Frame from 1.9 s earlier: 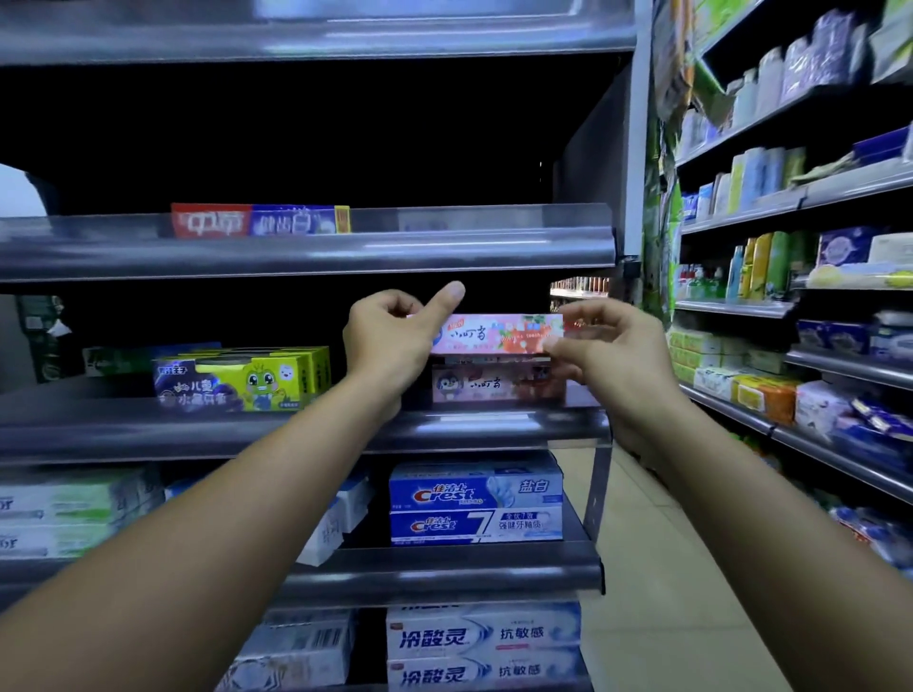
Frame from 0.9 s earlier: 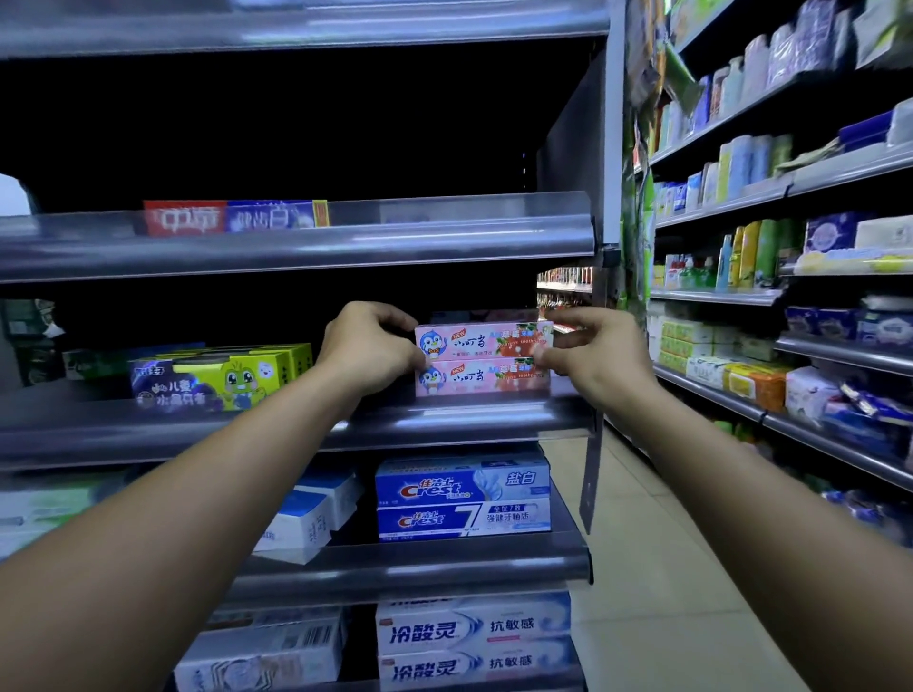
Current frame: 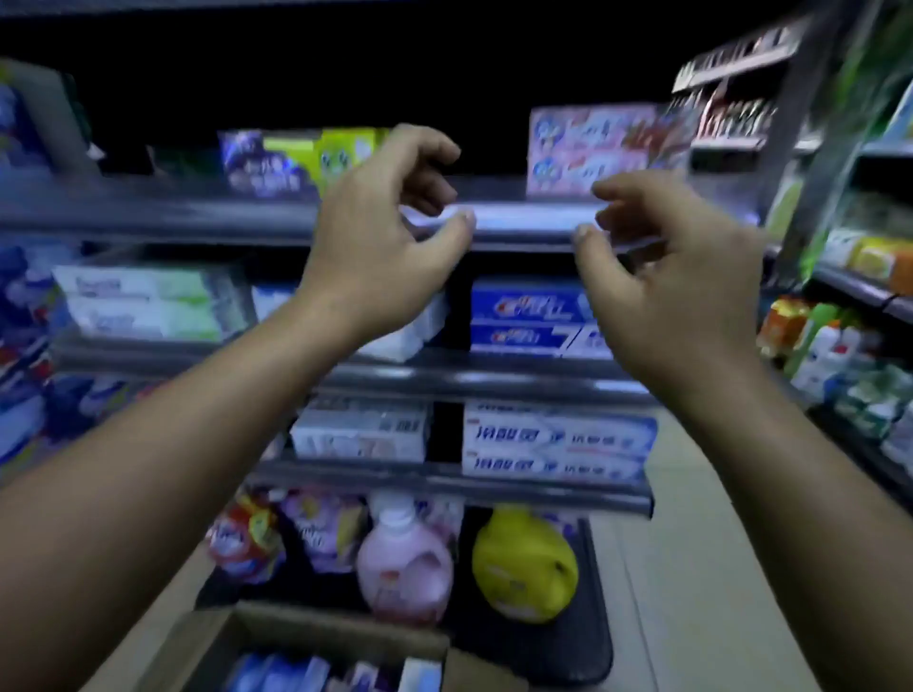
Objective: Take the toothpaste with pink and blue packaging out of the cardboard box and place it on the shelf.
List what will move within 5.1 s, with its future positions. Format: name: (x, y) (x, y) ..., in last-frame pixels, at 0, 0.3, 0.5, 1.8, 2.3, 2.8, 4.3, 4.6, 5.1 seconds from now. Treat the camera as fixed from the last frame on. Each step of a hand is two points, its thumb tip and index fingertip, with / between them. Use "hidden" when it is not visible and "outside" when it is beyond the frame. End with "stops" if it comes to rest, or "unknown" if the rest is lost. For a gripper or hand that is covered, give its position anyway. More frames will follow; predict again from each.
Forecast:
pink penguin toothpaste box: hidden outside outside (378, 628) (370, 621) (336, 505) (639, 127) (631, 140) (726, 27)
pink penguin toothpaste box: hidden outside outside outside outside (277, 567) (546, 225) (550, 220) (596, 109)
left hand: (465, 209)/(449, 162) (350, 523)/(348, 492) (342, 643)/(338, 622) outside outside (292, 550)/(273, 524) (572, 142)/(547, 168) (574, 136)/(549, 152) (537, 35)/(515, 53)
right hand: (591, 223)/(594, 192) (430, 498)/(425, 475) (403, 593)/(395, 574) (405, 588)/(419, 572) (401, 581)/(413, 563) (398, 481)/(418, 463) (695, 135)/(677, 132) (704, 137)/(691, 125) (639, 164)/(671, 144)

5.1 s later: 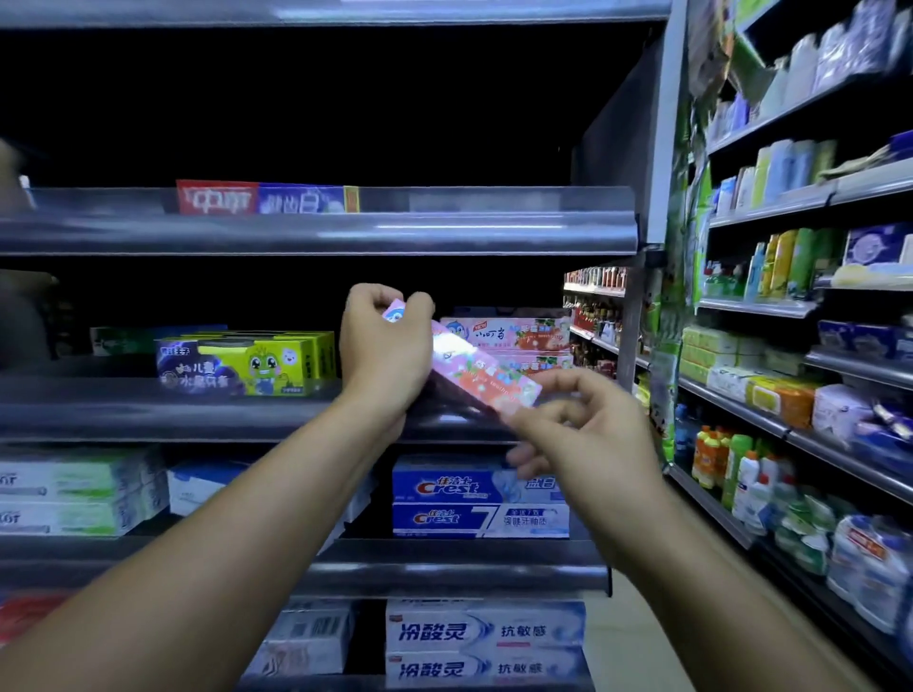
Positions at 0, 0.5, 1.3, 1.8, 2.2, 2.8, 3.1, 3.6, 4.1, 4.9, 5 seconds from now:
pink penguin toothpaste box: (464, 364) (507, 323) (498, 336) hidden hidden hidden hidden hidden hidden hidden hidden
left hand: (425, 297)/(410, 305) (456, 331)/(439, 312) (450, 348)/(432, 325) (249, 681)/(247, 655) outside outside outside outside outside outside outside
right hand: (503, 401)/(528, 381) (556, 324)/(578, 295) (542, 342)/(568, 320) (436, 584)/(441, 557) outside outside outside outside outside outside outside

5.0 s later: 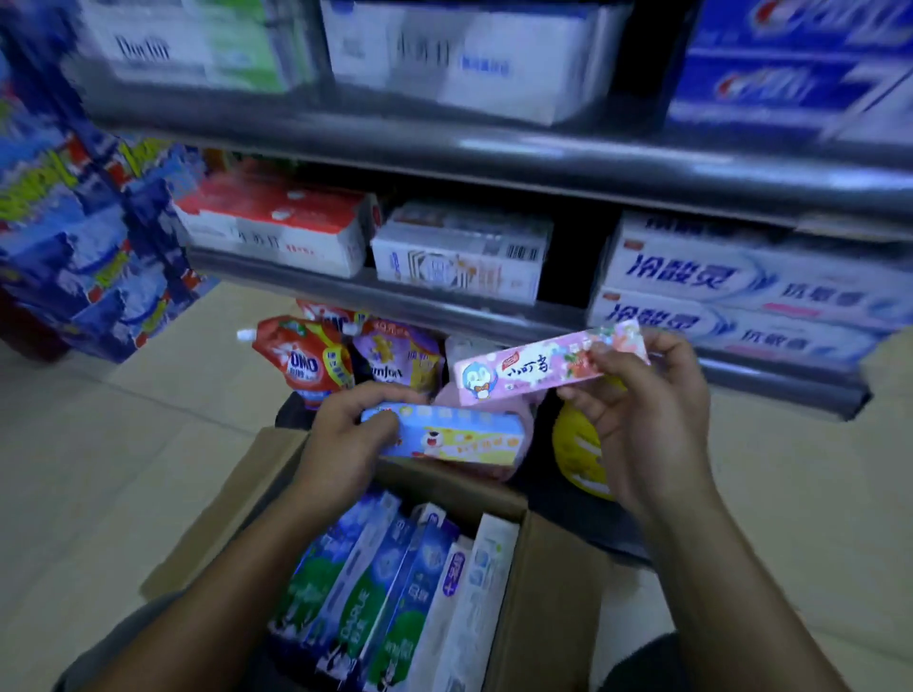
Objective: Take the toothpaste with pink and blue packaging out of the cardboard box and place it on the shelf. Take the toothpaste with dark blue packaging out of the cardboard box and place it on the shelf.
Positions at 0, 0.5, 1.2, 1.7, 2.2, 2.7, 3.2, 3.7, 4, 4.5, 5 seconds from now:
pink penguin toothpaste box: (551, 362) outside outside outside stops
light blue and yellow toothpaste box: (445, 435) (614, 267) outside outside outside outside outside outside stops
dark blue and green Darlie toothpaste box: (352, 571) (352, 571) (352, 571) (352, 571) (352, 571) (352, 571) (352, 571) (352, 571) (352, 571) (360, 538) (372, 530)
left hand: (391, 426)/(423, 410) (704, 0)/outside outside outside unknown
right hand: (592, 354)/(625, 345) outside unknown

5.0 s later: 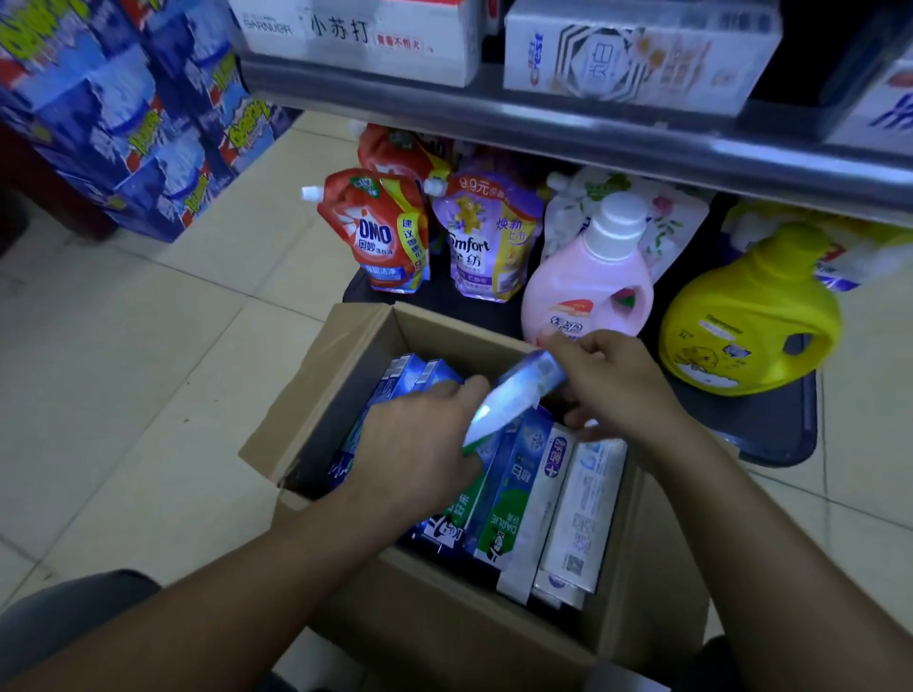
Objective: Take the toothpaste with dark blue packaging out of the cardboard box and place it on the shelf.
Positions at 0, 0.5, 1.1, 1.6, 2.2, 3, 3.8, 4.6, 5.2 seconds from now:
dark blue and green Darlie toothpaste box: (502, 404) (524, 365) (526, 340) (530, 306) hidden hidden hidden hidden hidden
dark blue and green Darlie toothpaste box: (432, 378) (432, 378) (403, 396) (398, 363) outside outside outside hidden hidden
left hand: (469, 456)/(469, 415) (420, 437)/(378, 391) (412, 478)/(391, 429) (376, 364)/(356, 333) outside unknown
right hand: (543, 325)/(559, 370) (568, 323)/(575, 336) (588, 311)/(582, 315) (603, 287)/(594, 296) unknown

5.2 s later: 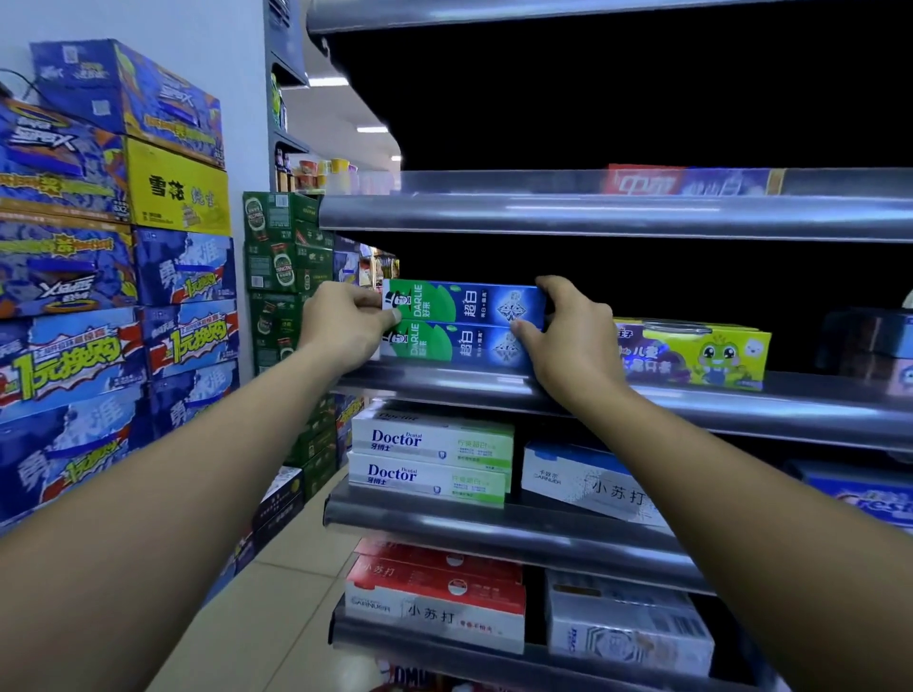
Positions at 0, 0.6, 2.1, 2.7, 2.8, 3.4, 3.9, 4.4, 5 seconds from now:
dark blue and green Darlie toothpaste box: outside outside outside outside outside outside (579, 633) (490, 449) (462, 318)
dark blue and green Darlie toothpaste box: outside outside outside outside outside outside outside (439, 589) (407, 424)
left hand: (400, 311)/(377, 300) outside outside outside outside outside outside (385, 528)/(380, 462) (386, 366)/(388, 321)
right hand: (515, 316)/(539, 273) outside/(584, 680) outside outside outside outside (660, 635)/(663, 629) (574, 468)/(595, 427) (514, 321)/(542, 294)

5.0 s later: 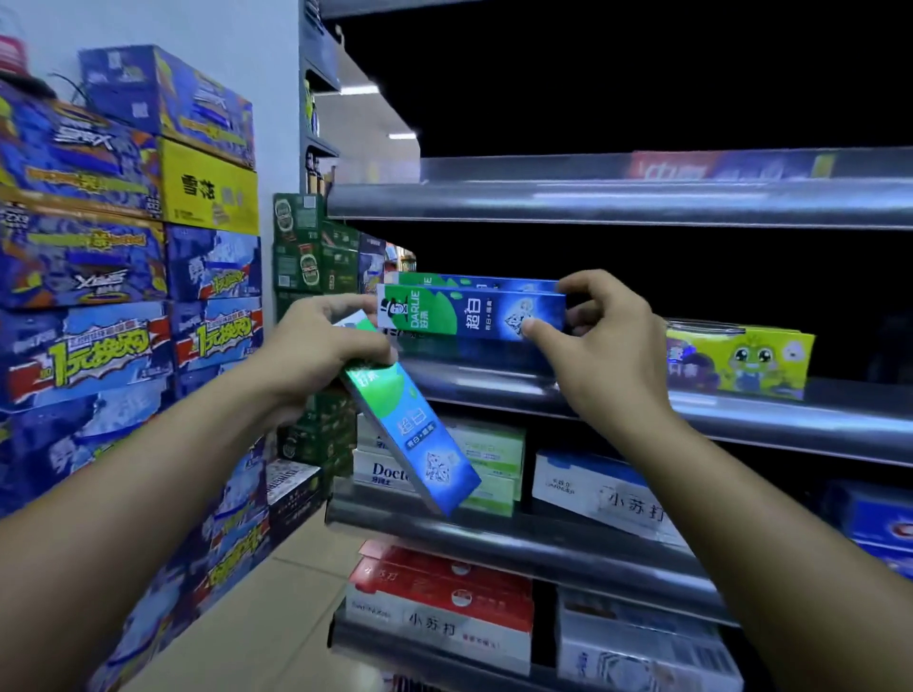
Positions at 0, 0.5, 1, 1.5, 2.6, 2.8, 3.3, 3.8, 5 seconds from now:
dark blue and green Darlie toothpaste box: (471, 314) (471, 343) (475, 343) (475, 343) (475, 343) (475, 343) hidden hidden hidden
dark blue and green Darlie toothpaste box: (407, 421) (401, 441) (405, 367) (477, 293) (480, 299) (489, 335) hidden hidden hidden
left hand: (390, 360)/(394, 314) (405, 377)/(391, 331) (372, 315)/(347, 290) (419, 279)/(392, 264) (425, 308)/(395, 294) (419, 375)/(397, 345) outside outside outside
right hand: (524, 316)/(555, 288) (541, 335)/(540, 316) (511, 393)/(527, 393) (542, 321)/(587, 293) (559, 323)/(563, 309) (551, 392)/(563, 377) outside outside outside

